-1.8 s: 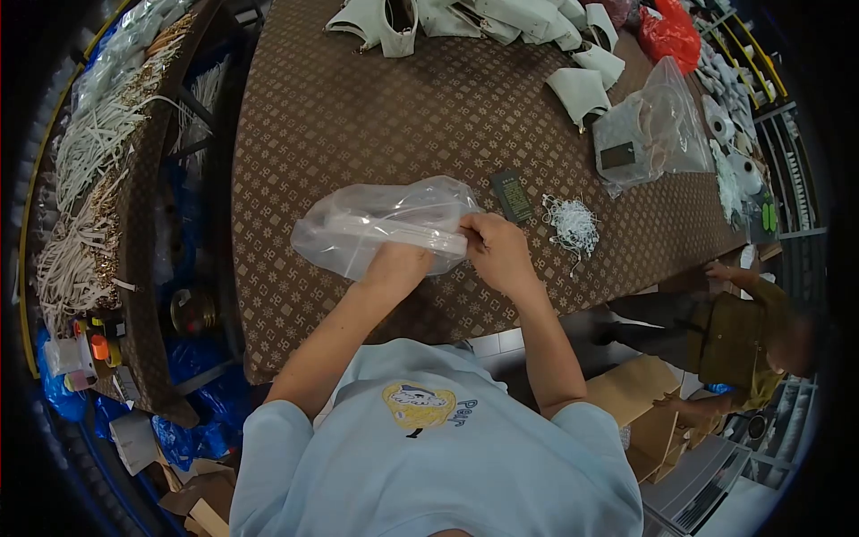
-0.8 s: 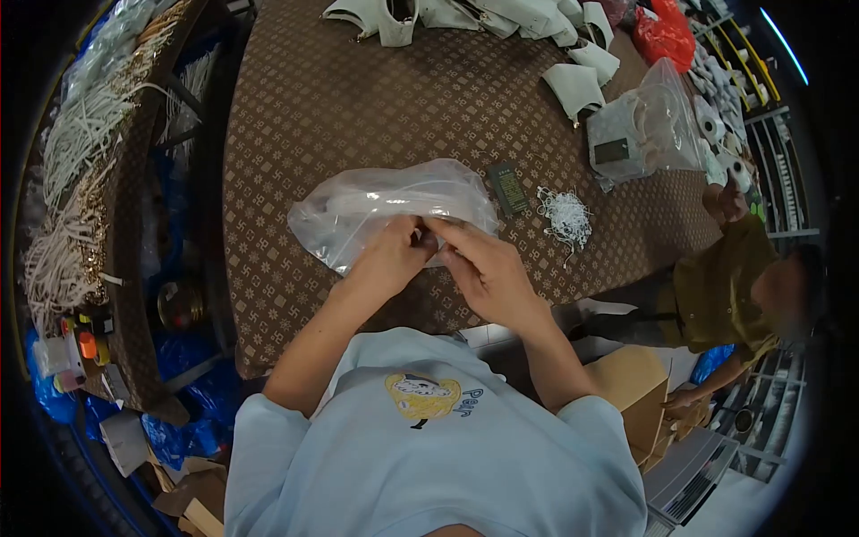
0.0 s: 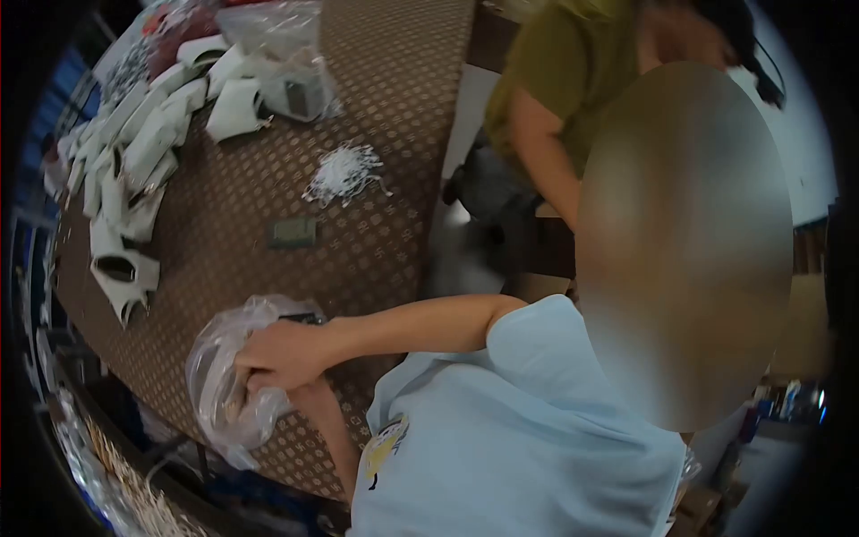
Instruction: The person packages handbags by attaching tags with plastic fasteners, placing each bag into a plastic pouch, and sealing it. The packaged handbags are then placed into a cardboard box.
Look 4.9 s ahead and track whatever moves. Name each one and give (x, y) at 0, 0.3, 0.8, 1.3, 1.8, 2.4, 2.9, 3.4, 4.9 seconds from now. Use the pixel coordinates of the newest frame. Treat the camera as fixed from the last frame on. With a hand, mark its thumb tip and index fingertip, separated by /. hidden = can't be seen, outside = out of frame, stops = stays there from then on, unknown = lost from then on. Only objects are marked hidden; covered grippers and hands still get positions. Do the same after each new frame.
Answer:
white handbag in clear zip pouch: (239, 376) (250, 389) (254, 393) (250, 405) (244, 406) (239, 396) (239, 396) (242, 402) (202, 378)
dark green hang tag: (303, 320) (312, 363) (305, 363) hidden hidden (289, 386) (286, 397) (248, 375) hidden
left hand: (308, 356)/(296, 354) (313, 362)/(296, 356) (281, 387)/(290, 376) (271, 381)/(283, 376) (275, 393)/(275, 384) (277, 391)/(286, 377) (273, 394)/(278, 384) (277, 446)/(257, 433) (184, 438)/(140, 428)
right hand: (257, 387)/(255, 376) (268, 369)/(263, 365) (249, 378)/(247, 372) (255, 429)/(251, 428) (269, 351)/(263, 351) (277, 370)/(272, 370) (274, 390)/(259, 392) (246, 348)/(244, 343) (197, 295)/(193, 290)

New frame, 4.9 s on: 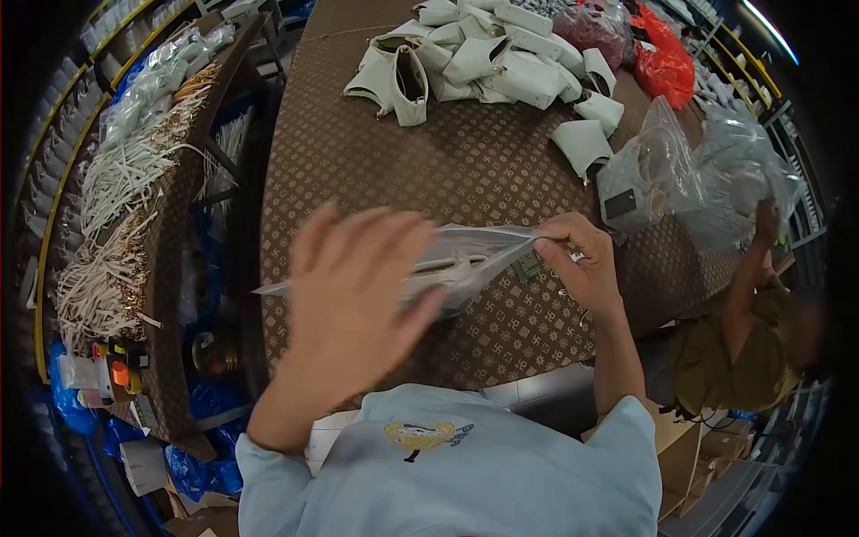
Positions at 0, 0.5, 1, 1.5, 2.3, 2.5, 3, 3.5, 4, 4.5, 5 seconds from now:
white handbag in clear zip pouch: (454, 266) (385, 281) (442, 275) (482, 268) (382, 276) (428, 289) (421, 288) (686, 271) (677, 236) stops
dark green hang tag: hidden hidden hidden hidden hidden hidden hidden (665, 291) (658, 253) stops
left hand: (426, 287)/(425, 228) (537, 249)/(533, 239) (354, 256)/(348, 220) (473, 277)/(470, 260) (497, 263)/(491, 256) (367, 290)/(364, 287) (349, 321)/(340, 283) (439, 319)/(436, 282) (450, 339)/(449, 295) (434, 335)/(444, 302) (435, 343)/(455, 323)
right hand: (539, 246)/(540, 239) (553, 247)/(556, 248) (568, 233)/(570, 238) (555, 253)/(561, 247) (562, 249)/(570, 248) (559, 253)/(569, 255) (464, 308)/(467, 265) (683, 298)/(690, 304) (571, 342)/(577, 334) outside (419, 495)/(412, 498)

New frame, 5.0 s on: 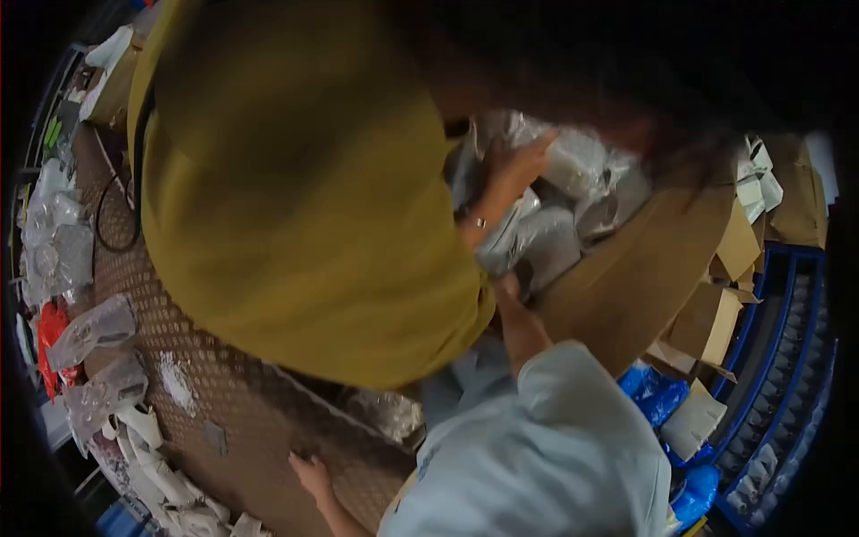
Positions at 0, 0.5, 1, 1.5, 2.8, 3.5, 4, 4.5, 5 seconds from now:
white handbag in clear zip pouch: (530, 248) (438, 426) outside outside outside outside outside outside outside
left hand: (312, 454)/(289, 449) (380, 470)/(333, 444) outside outside outside outside outside (287, 536)/(295, 534) outside/(233, 536)
right hand: (488, 264)/(501, 260) (516, 418)/(506, 397) outside outside outside outside outside (231, 488)/(222, 491) (198, 371)/(197, 361)

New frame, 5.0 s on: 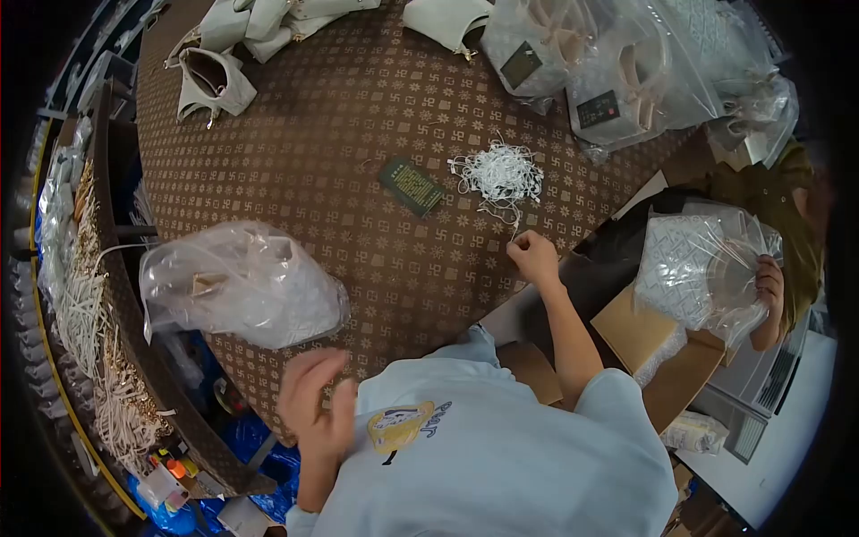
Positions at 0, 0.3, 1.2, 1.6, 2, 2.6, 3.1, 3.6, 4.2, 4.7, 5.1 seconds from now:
white handbag in clear zip pouch: (248, 286) (246, 239) (256, 273) (240, 244) stops
dark green hang tag: (412, 185) (412, 185) (412, 185) (412, 185) (412, 185) (405, 183) (384, 244) (372, 345) (346, 354) (345, 350) (345, 380)
thin white tag fastener: (514, 231) (446, 245) (450, 250) (450, 250) (445, 250) (386, 277) (355, 282) (350, 305) (306, 359) (291, 344) (283, 362)
left hand: (349, 375)/(340, 354) (263, 245)/(224, 207) (274, 320)/(248, 304) (254, 345)/(227, 329) (407, 318)/(404, 297) (387, 293)/(390, 279) (359, 281)/(369, 273) (359, 348)/(371, 337) (323, 369)/(315, 346) (322, 371)/(295, 337) (294, 385)/(295, 358)
right hand: (510, 246)/(518, 246) (445, 259)/(452, 238) (336, 277)/(314, 220) (432, 214)/(440, 175) (457, 258)/(465, 248) (403, 219)/(410, 189) (391, 276)/(388, 224) (369, 292)/(361, 299) (329, 358)/(331, 355) (317, 345)/(319, 343) (311, 356)/(323, 352)

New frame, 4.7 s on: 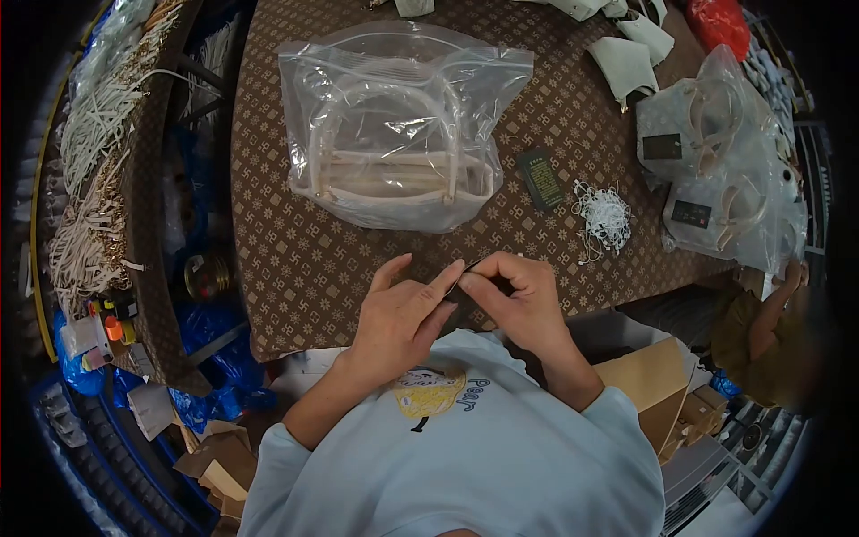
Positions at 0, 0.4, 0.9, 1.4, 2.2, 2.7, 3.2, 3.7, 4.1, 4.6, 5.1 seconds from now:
dark green hang tag: (463, 298) (443, 327) (439, 329) (490, 253) hidden hidden hidden (513, 258) (461, 264) (481, 289) (455, 267)
thin white tag fastener: (467, 268) (460, 284) (458, 286) (515, 228) (451, 165) (456, 175) (419, 226) (478, 211) (456, 220) (463, 218) (444, 224)
left hand: (446, 310)/(466, 262) (437, 314)/(460, 285) (436, 284)/(441, 275) (422, 137)/(438, 89) (440, 177)/(446, 160) (438, 187)/(442, 179) (413, 220)/(411, 200) (508, 249)/(501, 254) (446, 279)/(442, 271) (451, 241)/(467, 240) (433, 232)/(446, 227)
right hand: (469, 281)/(474, 280) (465, 289)/(470, 291) (455, 291)/(464, 287) (526, 225)/(518, 223) (469, 169)/(467, 166) (460, 190)/(452, 184) (438, 231)/(433, 208) (471, 203)/(470, 199) (470, 219)/(474, 215) (477, 232)/(477, 224) (462, 233)/(467, 224)

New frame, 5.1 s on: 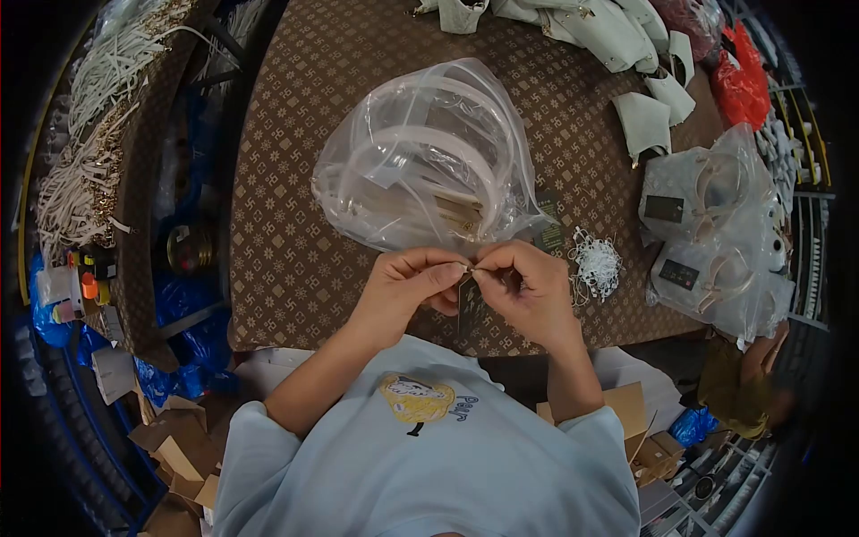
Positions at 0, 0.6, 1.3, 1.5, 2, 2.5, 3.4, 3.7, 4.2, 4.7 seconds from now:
white handbag in clear zip pouch: (427, 161) (427, 161) (427, 161) (426, 163) (420, 212) (440, 192) (390, 143) (433, 208) (439, 178) (486, 150)
dark green hang tag: (468, 306) (462, 305) (447, 308) (464, 274) (401, 270) hidden hidden hidden hidden hidden
left hand: (452, 267)/(463, 263) (453, 268)/(461, 262) (466, 268)/(476, 255) (412, 234)/(433, 210) (345, 330)/(355, 311) (267, 164)/(267, 138) (591, 218)/(585, 215) (419, 162)/(421, 144) (142, 145)/(135, 130) (317, 170)/outside
right hand: (479, 273)/(485, 265) (479, 273)/(483, 266) (489, 294)/(496, 268) (502, 266)/(511, 244) (507, 292)/(517, 226) (610, 245)/(613, 226) (618, 241)/(630, 236) (620, 235)/(628, 224) (632, 273)/(654, 223) (604, 254)/(637, 171)

